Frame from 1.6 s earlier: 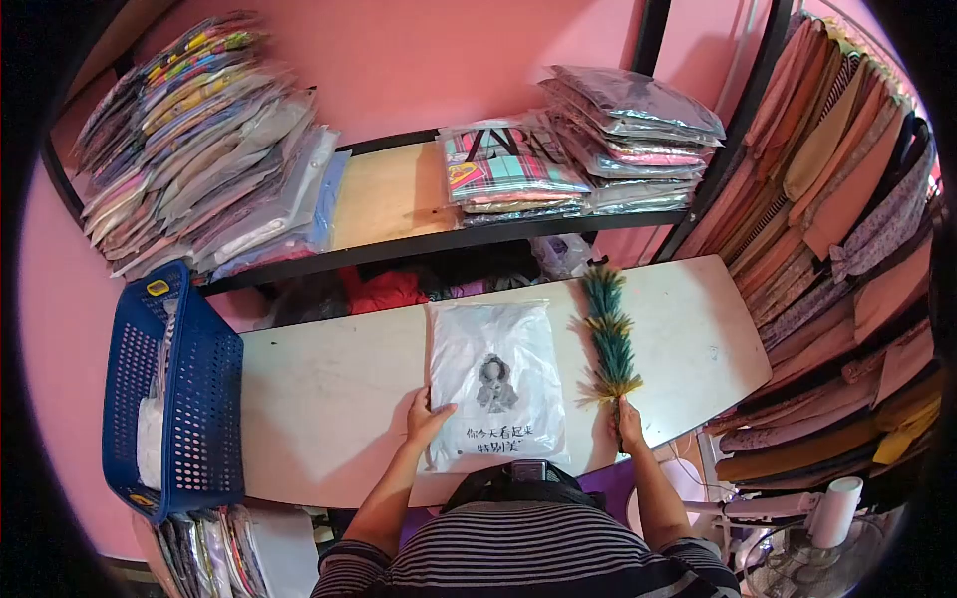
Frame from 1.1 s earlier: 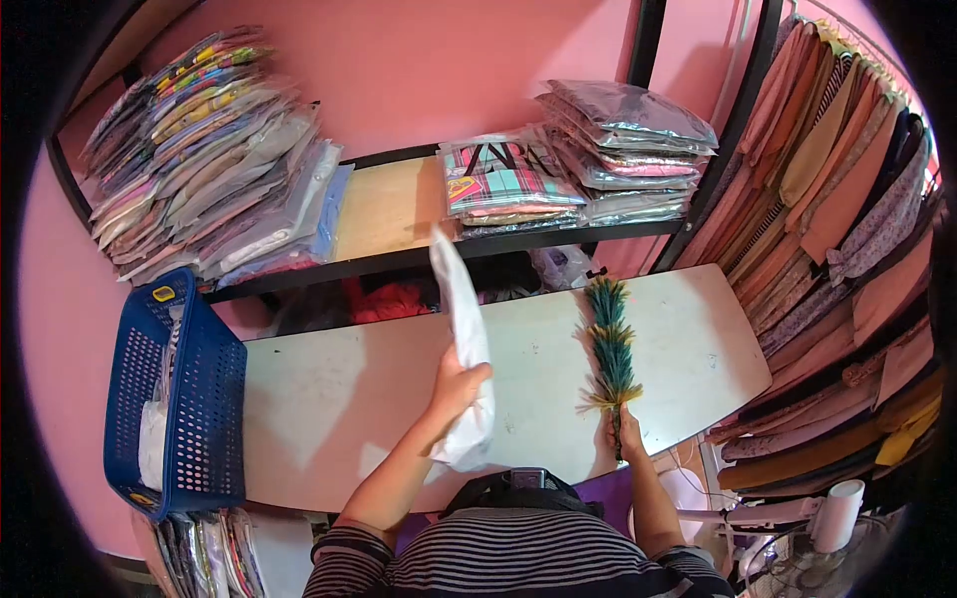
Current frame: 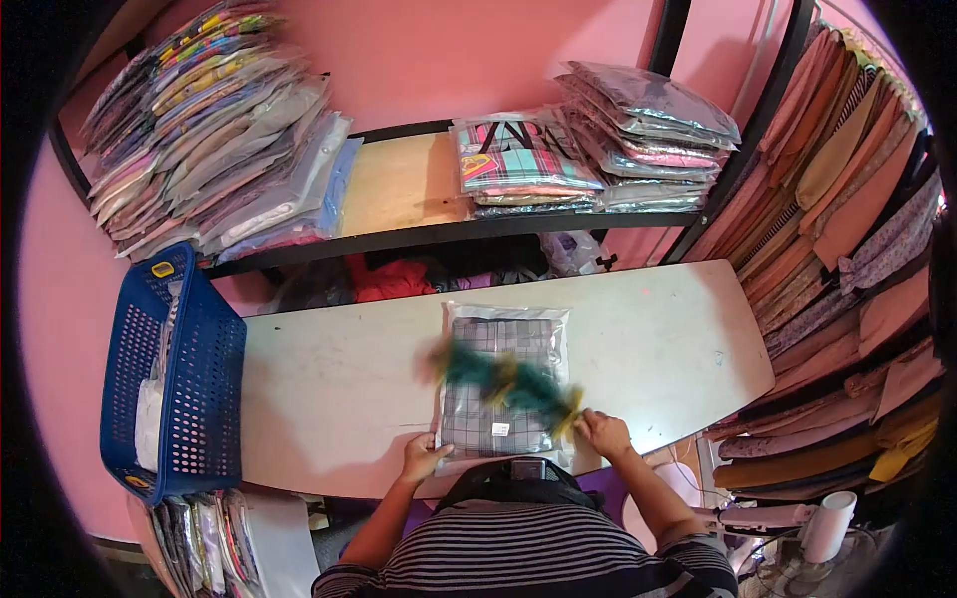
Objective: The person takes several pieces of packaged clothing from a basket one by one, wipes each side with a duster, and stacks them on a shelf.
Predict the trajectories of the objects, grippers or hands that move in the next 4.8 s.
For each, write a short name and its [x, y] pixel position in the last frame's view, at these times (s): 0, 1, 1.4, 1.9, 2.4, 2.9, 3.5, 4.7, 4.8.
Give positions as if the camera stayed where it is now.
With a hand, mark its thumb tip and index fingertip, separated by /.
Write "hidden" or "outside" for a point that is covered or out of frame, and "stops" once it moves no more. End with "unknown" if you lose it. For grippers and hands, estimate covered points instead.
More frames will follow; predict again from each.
packaged gray plaid garment: [504, 386] [508, 353] [507, 349] [506, 364] [504, 359] [504, 359] [502, 358] [513, 143] [516, 141]
green and yellow feather duster: [511, 383] [633, 344] [633, 344] [633, 344] [625, 344] [554, 359] [630, 357] stops
left hand: [451, 450]/[443, 445] [431, 328]/[443, 322] [403, 322]/[417, 316] [448, 314]/[439, 303] [483, 423]/[468, 395] [482, 426]/[469, 398] [477, 384]/[462, 367] [473, 141]/[457, 140] [474, 134]/[458, 131]
right hand: [575, 426]/[585, 419] [589, 315]/[580, 314] [600, 323]/[591, 321] [562, 317]/[565, 309] [628, 399]/[636, 402] [586, 431]/[597, 425] [540, 379]/[561, 365] [562, 143]/[585, 123] [561, 136]/[585, 116]

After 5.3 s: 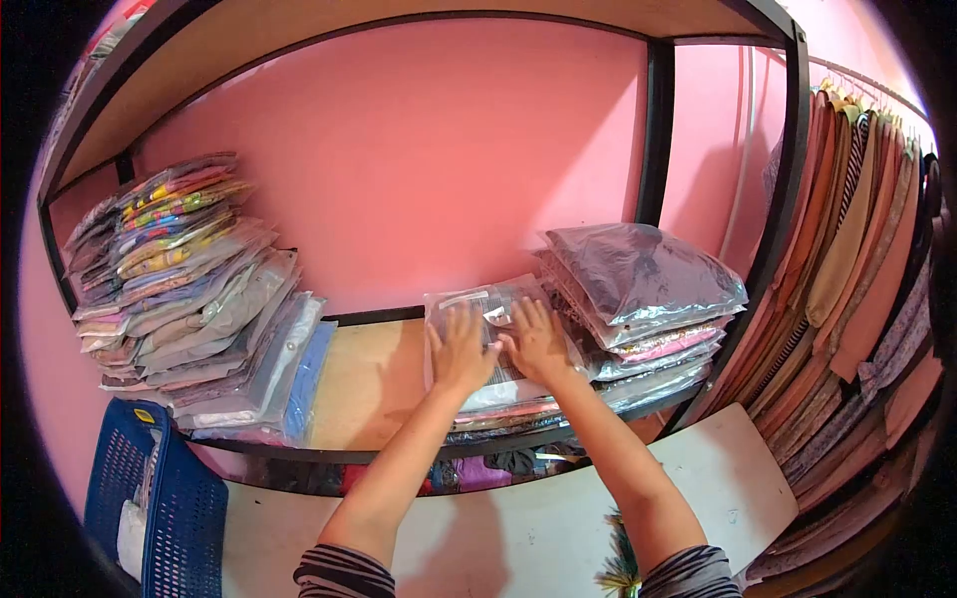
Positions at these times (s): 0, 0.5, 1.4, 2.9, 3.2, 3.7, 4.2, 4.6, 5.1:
green and yellow feather duster: [621, 562] [621, 562] [621, 562] [621, 562] [621, 562] [621, 562] [621, 562] [621, 562] [636, 531]
maroon striped garment in JEANS bag: [147, 476] [147, 476] [147, 476] [158, 472] [100, 476] [231, 571] [434, 577] [460, 578] [473, 585]
left hand: [484, 338]/[465, 304] [480, 387]/[468, 360] outside [147, 485]/[145, 484] [85, 470]/[77, 454] [164, 560]/[158, 530] [364, 595]/[365, 576] outside outside
right hand: [507, 336]/[519, 303] [519, 371]/[540, 350] outside/[420, 596] outside outside [411, 596]/[363, 594] outside/[537, 576] outside [629, 597]/[643, 584]

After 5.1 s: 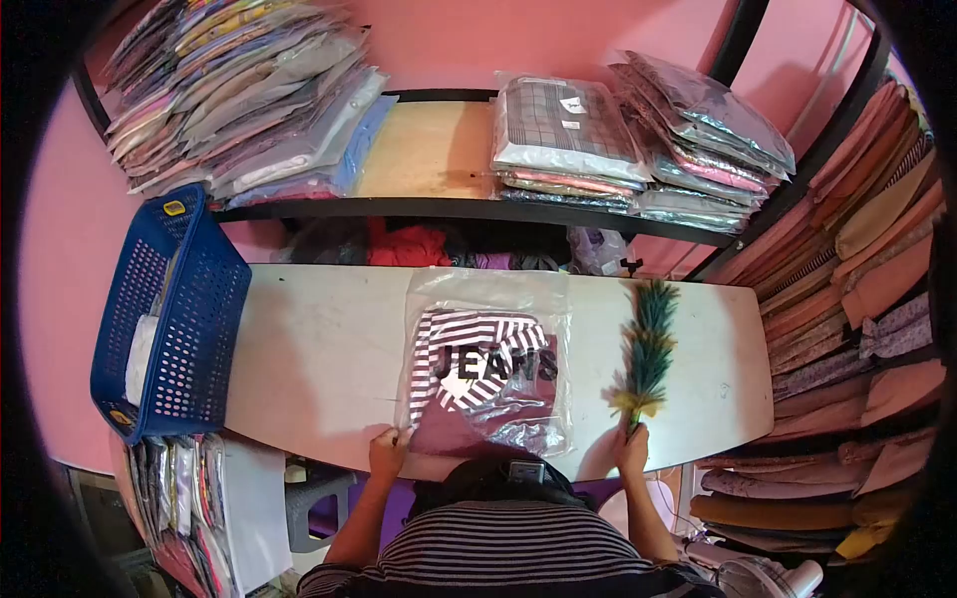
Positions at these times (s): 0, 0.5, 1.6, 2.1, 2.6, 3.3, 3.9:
green and yellow feather duster: [646, 359] [488, 338] [542, 330] [557, 379] [627, 341] [614, 359] [626, 349]
maroon striped garment in JEANS bag: [487, 371] [479, 374] [474, 377] [477, 375] [480, 372] [489, 271] [499, 356]
left hand: [407, 431]/[398, 440] [408, 453]/[397, 447] [402, 460]/[397, 443] [404, 461]/[396, 444] [404, 335]/[395, 326] [368, 243]/[369, 244] [405, 423]/[412, 423]
right hand: [624, 430]/[639, 421] [554, 371]/[567, 362] [575, 392]/[590, 395] [588, 455]/[601, 456] [605, 375]/[623, 364] [627, 262]/[612, 269] [630, 418]/[643, 409]

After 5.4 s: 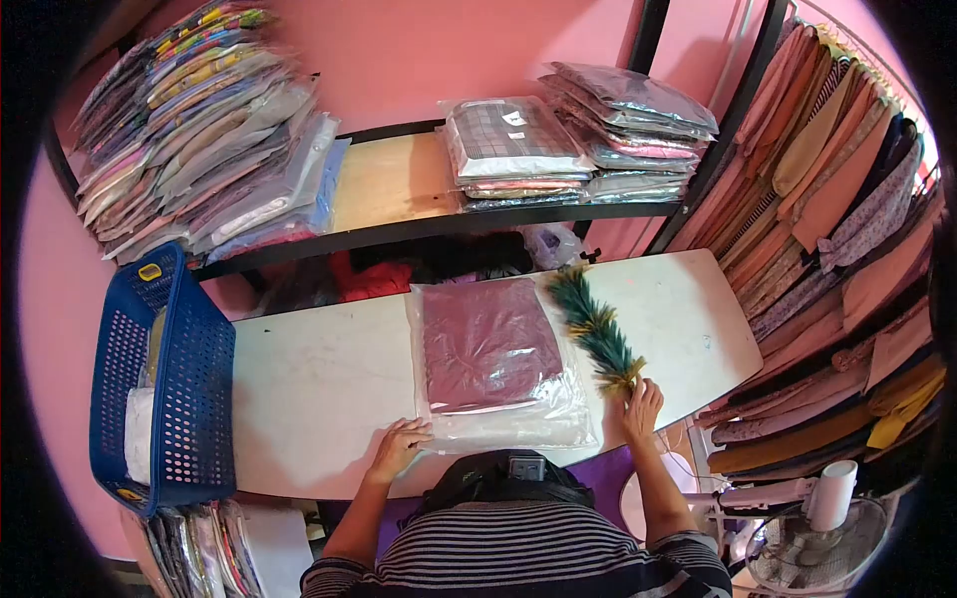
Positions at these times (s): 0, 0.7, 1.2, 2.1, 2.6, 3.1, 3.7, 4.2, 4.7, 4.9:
green and yellow feather duster: [601, 338] [603, 336] [603, 336] [540, 349] [619, 327] [619, 327] [619, 327] [619, 328] [589, 344] [626, 336]
maroon striped garment in JEANS bag: [495, 359] [493, 342] [489, 342] [484, 344] [489, 340] [490, 331] [491, 366] [490, 378] stops
left hand: [424, 447]/[432, 437] [414, 396]/[408, 406] [420, 378]/[415, 381] [420, 379]/[415, 381] [422, 383]/[407, 370] [415, 394]/[426, 379] [395, 317]/[398, 325] [415, 353]/[412, 358] stops
right hand: [622, 399]/[639, 376] [586, 369]/[583, 377] [563, 355]/[572, 358] [589, 400]/[590, 398] [563, 410]/[559, 381] [581, 369]/[575, 357] [576, 278]/[583, 271] [624, 387]/[633, 383] [617, 401]/[619, 394] [633, 389]/[646, 379]

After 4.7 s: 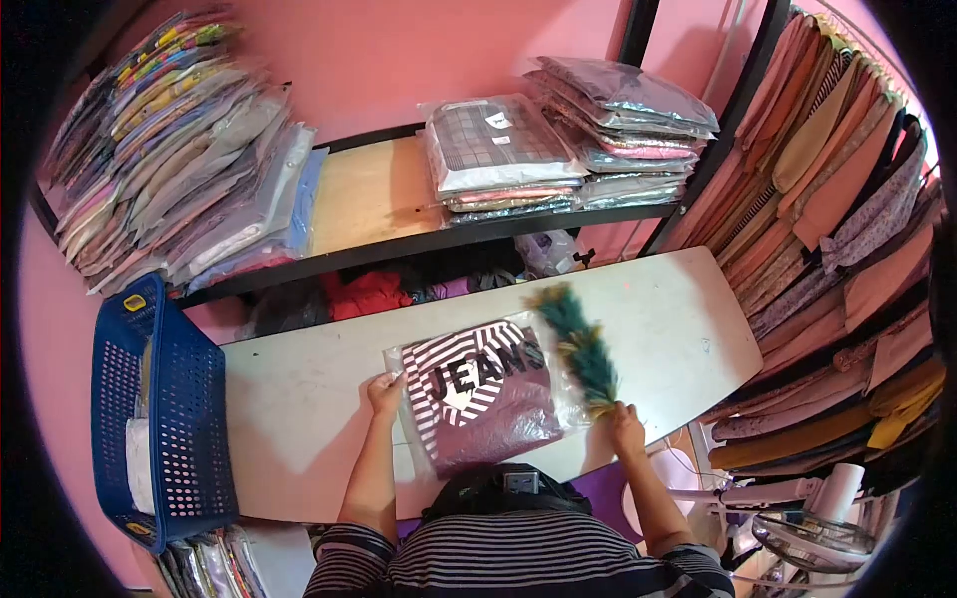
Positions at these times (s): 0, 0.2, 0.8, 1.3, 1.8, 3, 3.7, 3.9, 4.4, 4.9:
green and yellow feather duster: [585, 356] [623, 346] stops
maroon striped garment in JEANS bag: [481, 393] [483, 392] [481, 390] [505, 348] [663, 141] [627, 92] [630, 94] [626, 97] [634, 95] [631, 83]
left hand: [406, 374]/[401, 376] [406, 374]/[402, 376] [427, 387]/[420, 374] [436, 357]/[420, 333] [595, 76]/[578, 57] [552, 54]/[553, 55] [649, 79]/[624, 66] [638, 79]/[614, 67] [645, 75]/[619, 61] [638, 110]/[621, 74]
right hand: [615, 415]/[617, 407] [631, 402]/[644, 391] [527, 428]/[524, 420] [572, 397]/[577, 366] [746, 194]/[768, 170] [704, 102]/[723, 95] unknown

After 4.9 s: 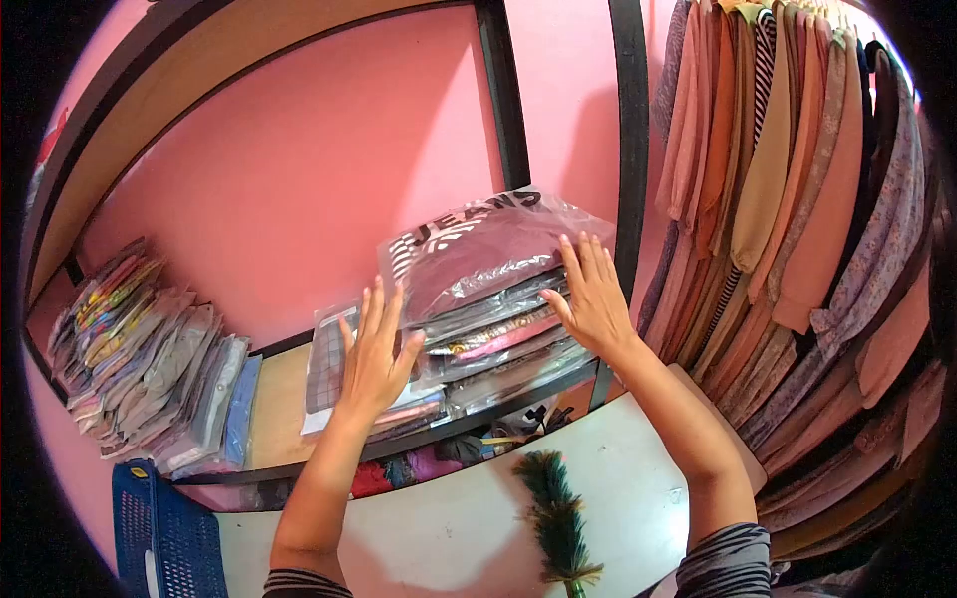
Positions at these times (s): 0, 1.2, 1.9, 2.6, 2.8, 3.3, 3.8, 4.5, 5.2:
green and yellow feather duster: [558, 523] [558, 523] [558, 523] [558, 523] [558, 523] [558, 523] [558, 523] [458, 537] [413, 558]
packaged olive green garment: [152, 532] [152, 532] [170, 522] [166, 514] [130, 503] [182, 527] [364, 574] [409, 576] [408, 573]
left hand: [422, 336]/[398, 288] [166, 595]/[164, 590] [180, 540]/[186, 545] [151, 518]/[150, 519] [112, 499]/[112, 499] [137, 538]/[133, 517] outside/[318, 589] outside outside
right hand: [547, 292]/[569, 239] [403, 597]/[412, 576] outside/[400, 583] [388, 597]/[406, 577] outside/[403, 580] [367, 589]/[380, 576] outside/[402, 570] outside/[508, 593] [454, 591]/[469, 581]

